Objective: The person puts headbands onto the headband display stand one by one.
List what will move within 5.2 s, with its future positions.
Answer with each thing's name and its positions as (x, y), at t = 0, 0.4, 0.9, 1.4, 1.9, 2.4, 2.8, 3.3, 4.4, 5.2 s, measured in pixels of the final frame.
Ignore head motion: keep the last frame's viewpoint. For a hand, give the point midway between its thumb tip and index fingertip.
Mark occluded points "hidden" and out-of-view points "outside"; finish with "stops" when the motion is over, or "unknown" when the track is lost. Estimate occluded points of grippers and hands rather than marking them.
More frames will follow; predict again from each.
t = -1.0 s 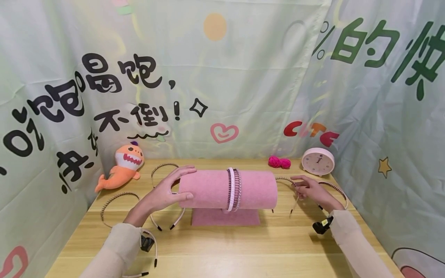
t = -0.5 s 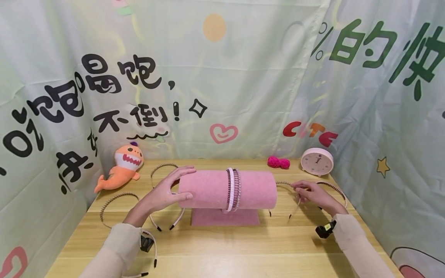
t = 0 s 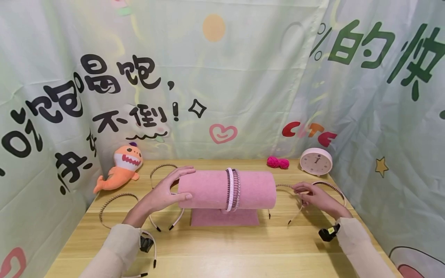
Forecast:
thin beige toothed headband: (286, 202) (288, 205) (290, 207) (293, 212) (294, 212) (295, 212) (295, 209) (296, 205) (288, 190) (281, 188)
right hand: (299, 193) (303, 197) (307, 197) (310, 201) (313, 204) (314, 206) (316, 203) (315, 198) (302, 185) (287, 182)

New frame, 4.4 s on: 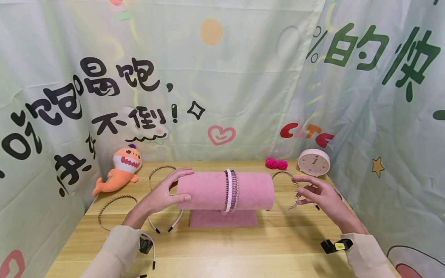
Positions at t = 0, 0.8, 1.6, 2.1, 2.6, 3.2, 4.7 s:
thin beige toothed headband: (286, 190) (279, 189) (271, 190) (270, 190) (265, 190) (255, 190) (242, 190)
right hand: (300, 185) (285, 182) (276, 183) (277, 181) (271, 183) (261, 183) (246, 185)

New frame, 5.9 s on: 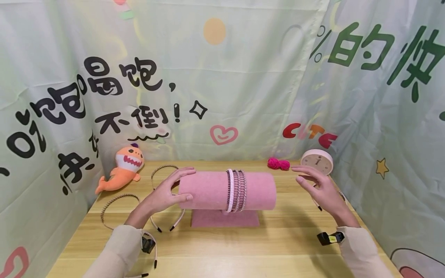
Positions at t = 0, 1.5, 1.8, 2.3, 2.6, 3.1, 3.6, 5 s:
white headband with black teeth: (330, 199) (330, 199) (330, 199) (330, 199) (329, 198) (326, 199) (322, 200) (318, 202)
right hand: (299, 175) (337, 187) (342, 190) (345, 193) (344, 194) (342, 197) (337, 202) (334, 198)

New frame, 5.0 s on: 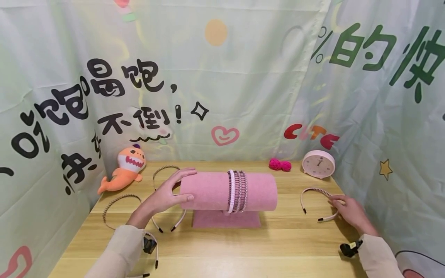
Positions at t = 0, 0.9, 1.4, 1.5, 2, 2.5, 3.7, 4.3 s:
white headband with black teeth: (319, 203) (316, 209) (311, 210) (309, 210) (307, 212) (305, 212) (299, 203) (290, 197)
right hand: (336, 200) (333, 202) (329, 205) (328, 206) (325, 205) (324, 205) (315, 197) (305, 190)

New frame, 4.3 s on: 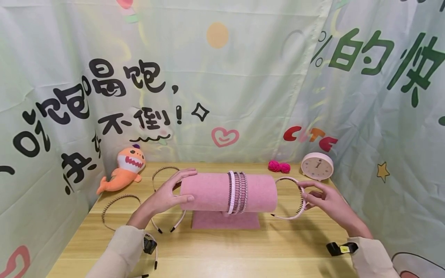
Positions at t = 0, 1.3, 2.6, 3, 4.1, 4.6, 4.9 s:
white headband with black teeth: (289, 198) (276, 192) (268, 193) (259, 193) (251, 192) stops
right hand: (304, 191) (278, 182) (272, 187) (263, 187) (259, 185) (266, 185) (267, 187)

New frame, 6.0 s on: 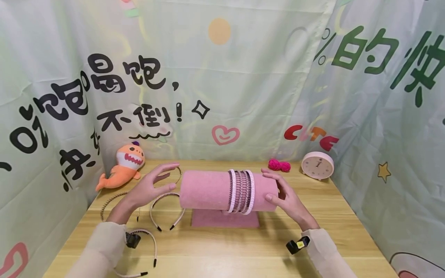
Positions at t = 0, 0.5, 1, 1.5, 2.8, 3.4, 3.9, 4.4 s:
white headband with black teeth: (136, 253) (136, 253) (136, 253) (136, 249) (137, 238) (138, 233) (136, 231) (137, 225)
left hand: (180, 176) (150, 191) (136, 216) (135, 235) (134, 230) (130, 225) (125, 219) (125, 211)

